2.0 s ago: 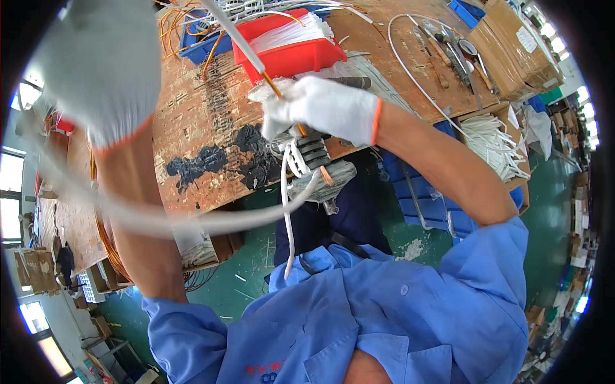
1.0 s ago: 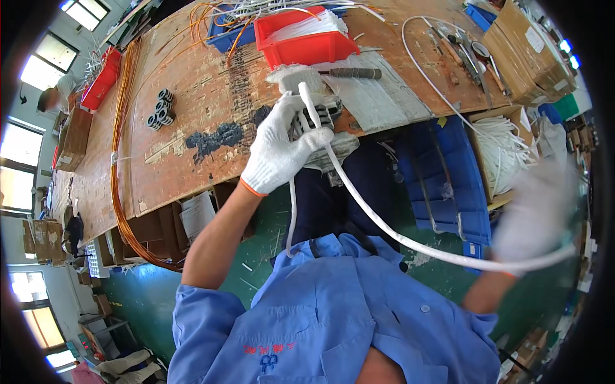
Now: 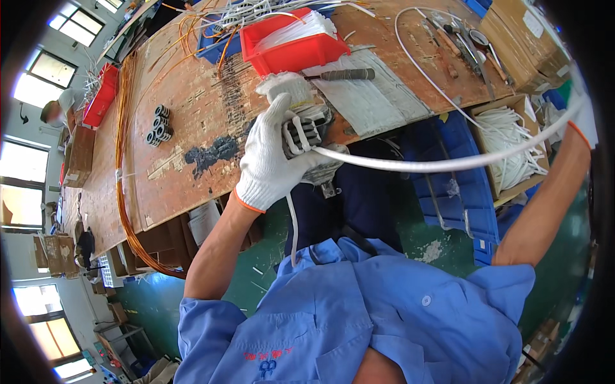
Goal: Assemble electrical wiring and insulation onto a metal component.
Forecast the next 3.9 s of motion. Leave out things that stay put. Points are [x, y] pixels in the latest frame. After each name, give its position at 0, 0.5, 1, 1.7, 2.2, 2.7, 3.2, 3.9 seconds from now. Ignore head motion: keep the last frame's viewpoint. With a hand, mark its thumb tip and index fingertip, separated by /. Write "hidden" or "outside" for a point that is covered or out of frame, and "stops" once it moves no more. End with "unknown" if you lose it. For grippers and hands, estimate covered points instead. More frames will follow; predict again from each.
white-sleeved copper wire: [394, 166] [396, 215] [350, 138] [344, 137] [374, 188] [336, 119] [356, 182] [349, 104]
stacked metal ring core: [304, 133] [304, 133] [304, 133] [304, 133] [304, 133] [304, 133] [304, 133] [315, 118]
metal vise handle: [330, 191] [330, 191] [330, 191] [330, 191] [330, 191] [330, 191] [330, 191] [348, 186]
left hand: [322, 158]/[281, 98] [335, 172]/[327, 123] [328, 52]/[321, 14] [308, 27]/[324, 40] [326, 150]/[305, 122] [334, 156]/[307, 98] [313, 162]/[316, 115] [326, 129]/[318, 107]

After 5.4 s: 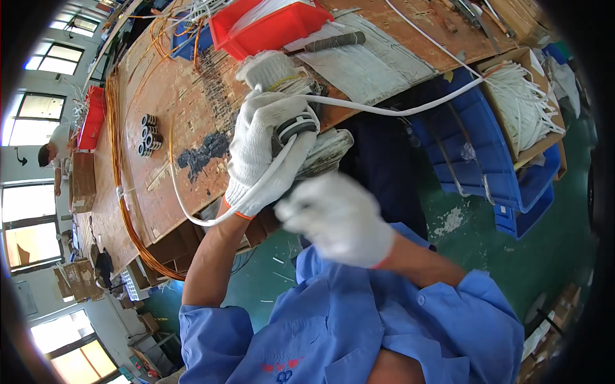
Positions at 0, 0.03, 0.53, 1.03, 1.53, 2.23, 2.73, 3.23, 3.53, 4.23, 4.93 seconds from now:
white-sleeved copper wire: [341, 104] [341, 103] [296, 141] [291, 144] [280, 162] [251, 176] [236, 164] [249, 138] [322, 189] [310, 199] [335, 252]
left hand: [305, 135]/[300, 104] [305, 137]/[298, 105] [222, 144]/[243, 102] [181, 159]/[237, 138] [133, 194]/[181, 163] [125, 167]/[162, 204] [98, 118]/[145, 20] [184, 79]/[273, 51] [283, 142]/[275, 108] [189, 180]/[249, 135] [364, 223]/[335, 207]
right hand: [307, 219]/[297, 211] [328, 204]/[315, 193] [404, 105]/[376, 102] [389, 23]/[396, 53] [350, 20]/[371, 14] outside/[220, 20] [232, 54]/[249, 81] [322, 161]/[317, 154] [328, 292]/[324, 289] [296, 354]/[325, 344] unknown

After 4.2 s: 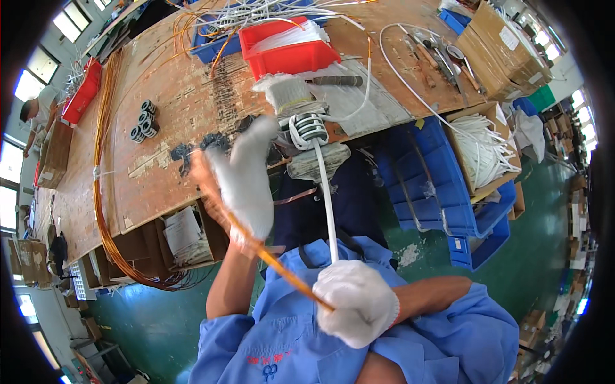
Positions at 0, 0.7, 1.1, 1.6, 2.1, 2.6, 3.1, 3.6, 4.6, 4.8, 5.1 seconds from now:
white-sleeved copper wire: [325, 182] [355, 209] [241, 96] [271, 133] [289, 125] [320, 152] [324, 162] [341, 131] [325, 121] [331, 128] [324, 156]
left hand: [209, 159]/[271, 134] [359, 209]/[339, 195] [270, 105]/[285, 154] [247, 69]/[274, 55] [258, 62]/[304, 74] [326, 141]/[287, 89] [311, 127]/[303, 111] [310, 144]/[304, 116] [320, 143]/[312, 109] [296, 120]/[299, 109] [312, 119]/[306, 108]
right hand: [305, 325]/[328, 317] [491, 84]/[432, 52] [294, 26]/[299, 28] [272, 80]/[284, 85] [333, 156]/[320, 147] [322, 205]/[324, 196] [402, 192]/[380, 223] [403, 49]/[405, 76] [335, 78]/[330, 85] [357, 62]/[334, 82] [311, 220]/[325, 217]

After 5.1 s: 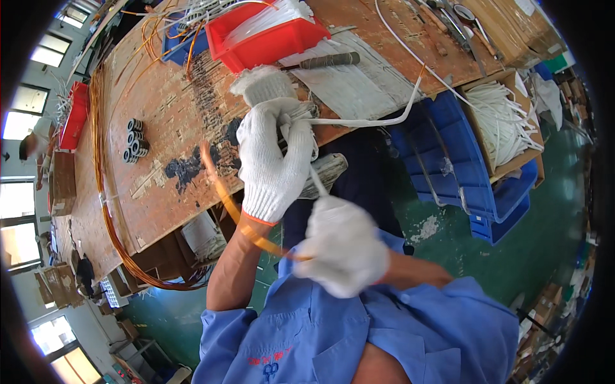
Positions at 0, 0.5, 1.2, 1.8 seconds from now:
white-sleeved copper wire: [317, 182] [319, 129] [298, 110] [312, 122]
left hand: [302, 125]/[295, 111] [317, 153]/[288, 107] [316, 153]/[318, 124] [315, 152]/[289, 98]
right hand: [303, 264]/[321, 255] [261, 15]/[263, 43] [320, 12]/[323, 22] [348, 47]/[344, 35]

